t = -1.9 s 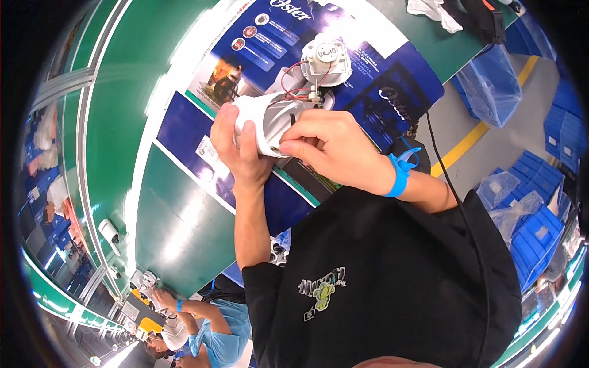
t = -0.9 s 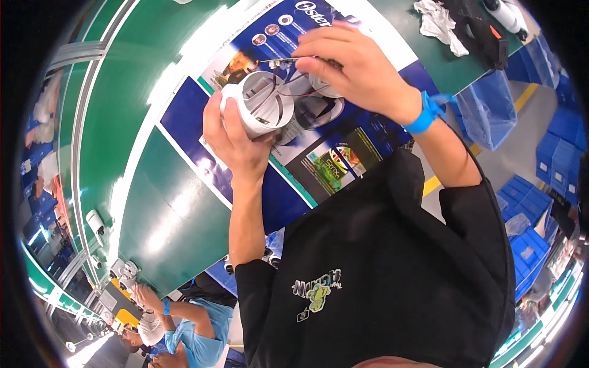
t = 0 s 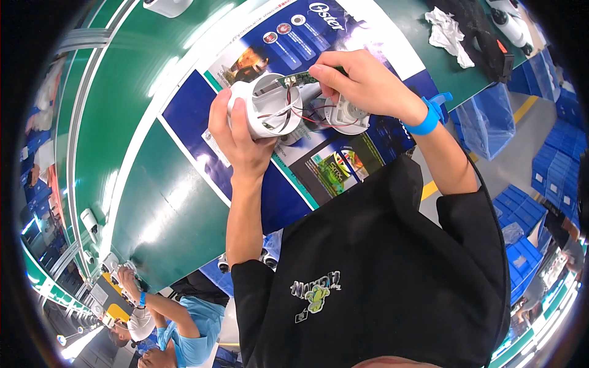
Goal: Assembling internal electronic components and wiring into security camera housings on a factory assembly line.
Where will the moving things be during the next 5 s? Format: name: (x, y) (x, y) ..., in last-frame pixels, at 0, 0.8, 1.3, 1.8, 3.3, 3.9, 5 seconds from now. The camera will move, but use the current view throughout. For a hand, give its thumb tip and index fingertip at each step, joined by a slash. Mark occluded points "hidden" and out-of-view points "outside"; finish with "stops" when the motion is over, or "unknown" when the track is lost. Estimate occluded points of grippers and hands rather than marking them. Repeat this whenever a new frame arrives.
white cylindrical camera housing: (264, 106) (265, 105) (279, 110) (288, 101) (296, 103) (281, 103) (261, 128)
white motor base with wires: (348, 113) (343, 117) (343, 117) (343, 117) (343, 117) (352, 120) (300, 129)
green circuit board with wires: (304, 77) (291, 77) (291, 89) (297, 82) (312, 85) (296, 89) hidden
narrow green LED strip board: (268, 125) (275, 124) (285, 132) (296, 123) (290, 128) (273, 127) hidden
left hand: (277, 112)/(242, 98) (274, 114)/(247, 99) (293, 116)/(264, 100) (296, 109)/(275, 90) (312, 110)/(280, 90) (293, 110)/(249, 86) (283, 135)/(230, 120)
right hand: (311, 73)/(321, 83) (289, 76)/(291, 64) (302, 99)/(279, 85) (303, 87)/(303, 80) (325, 128)/(293, 54) (352, 158)/(352, 83) (320, 155)/(293, 104)

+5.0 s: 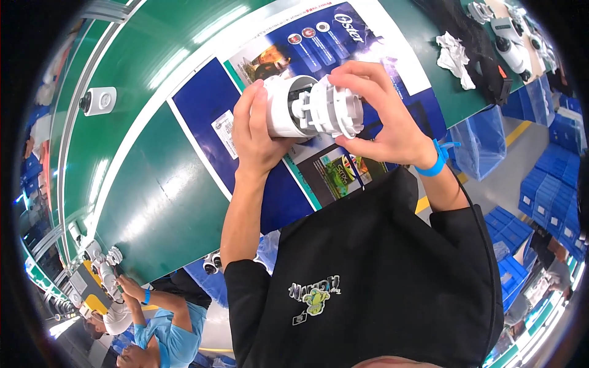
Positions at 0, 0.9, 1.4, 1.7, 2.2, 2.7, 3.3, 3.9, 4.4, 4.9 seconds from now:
white cylindrical camera housing: (287, 107) (288, 111) (288, 121) (280, 123) (283, 123) (338, 88) (340, 93) (353, 86) (353, 90) (339, 103)
white motor base with wires: (331, 108) (323, 112) (317, 101) (301, 98) (277, 85) (304, 101) (319, 118) (329, 108) (332, 123) (325, 73)
left hand: (302, 121)/(264, 89) (301, 123)/(264, 92) (308, 143)/(276, 89) (302, 146)/(265, 90) (301, 142)/(251, 82) (336, 96)/(325, 48) (371, 120)/(361, 51) (367, 126)/(350, 52) (366, 149)/(346, 69) (378, 62)/(342, 27)
right hand: (344, 136)/(332, 81) (312, 146)/(317, 77) (300, 117)/(313, 75) (285, 102)/(305, 72) (295, 167)/(283, 74) (315, 132)/(332, 58) (325, 119)/(352, 71) (331, 113)/(356, 71) (332, 112)/(357, 89) (332, 139)/(337, 53)

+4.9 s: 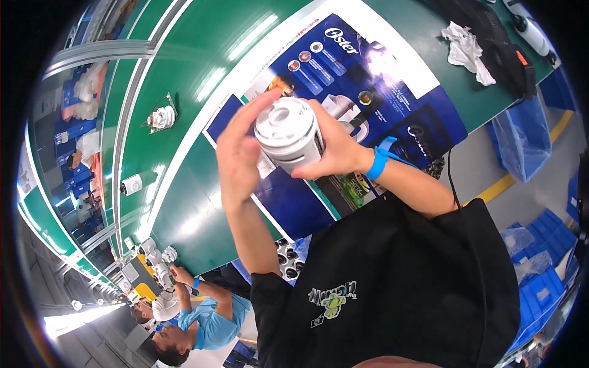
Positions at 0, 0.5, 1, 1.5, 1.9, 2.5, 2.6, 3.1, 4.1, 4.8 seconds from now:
white cylindrical camera housing: (296, 145) (301, 154) (299, 148) (301, 135) (284, 108) (202, 58) (198, 58) (182, 66) (137, 168) (137, 168)
white motor base with wires: (284, 122) (289, 126) (282, 126) (282, 115) (265, 75) hidden hidden hidden hidden hidden
white cylindrical camera housing: hidden hidden hidden hidden hidden hidden hidden hidden (268, 285) (285, 291)
left hand: (269, 139)/(271, 94) (289, 132)/(306, 109) (298, 155)/(288, 109) (317, 152)/(276, 104) (276, 90)/(250, 73) (191, 21)/(180, 27) (186, 21)/(176, 29) (151, 49)/(141, 47) (276, 276)/(268, 279) (292, 289)/(279, 291)
right hand: (294, 173)/(290, 103) (308, 174)/(285, 116) (301, 164)/(281, 119) (299, 142)/(283, 104) (315, 89)/(294, 79) (287, 91)/(276, 84) (289, 84)/(278, 80) (285, 113)/(276, 106) (290, 199)/(286, 189) (275, 190)/(271, 182)

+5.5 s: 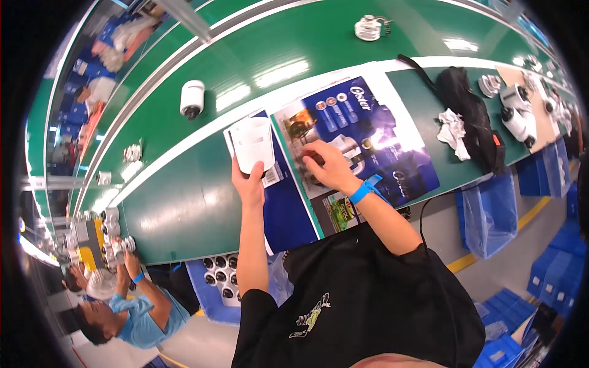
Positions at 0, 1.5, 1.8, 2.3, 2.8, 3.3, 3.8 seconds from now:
white cylindrical camera housing: (253, 145) (292, 161) (279, 142) (287, 135) (315, 125) (282, 123) (283, 128)
white motor base with wires: (369, 29) (328, 35) (342, 100) (390, 131) stops
left hand: (258, 165)/(239, 151) (290, 185)/(275, 150) (283, 167)/(260, 133) (287, 159)/(272, 119) (315, 151)/(304, 108) (291, 141)/(267, 109) (291, 147)/(269, 114)
right hand: (306, 160)/(305, 151) (318, 45)/(334, 36) (349, 123)/(349, 83) (408, 156)/(395, 131) (393, 116)/(380, 98) (344, 173)/(340, 162) (351, 143)/(351, 129)

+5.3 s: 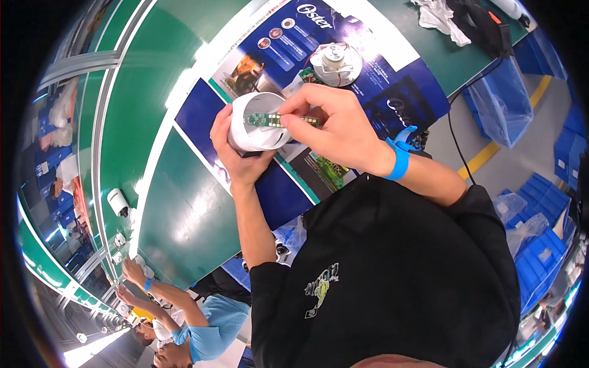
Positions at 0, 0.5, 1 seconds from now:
left hand: (280, 138)/(228, 116) (286, 133)/(236, 113) (294, 133)/(242, 112)
right hand: (286, 123)/(284, 115) (291, 126)/(292, 121) (296, 123)/(300, 120)

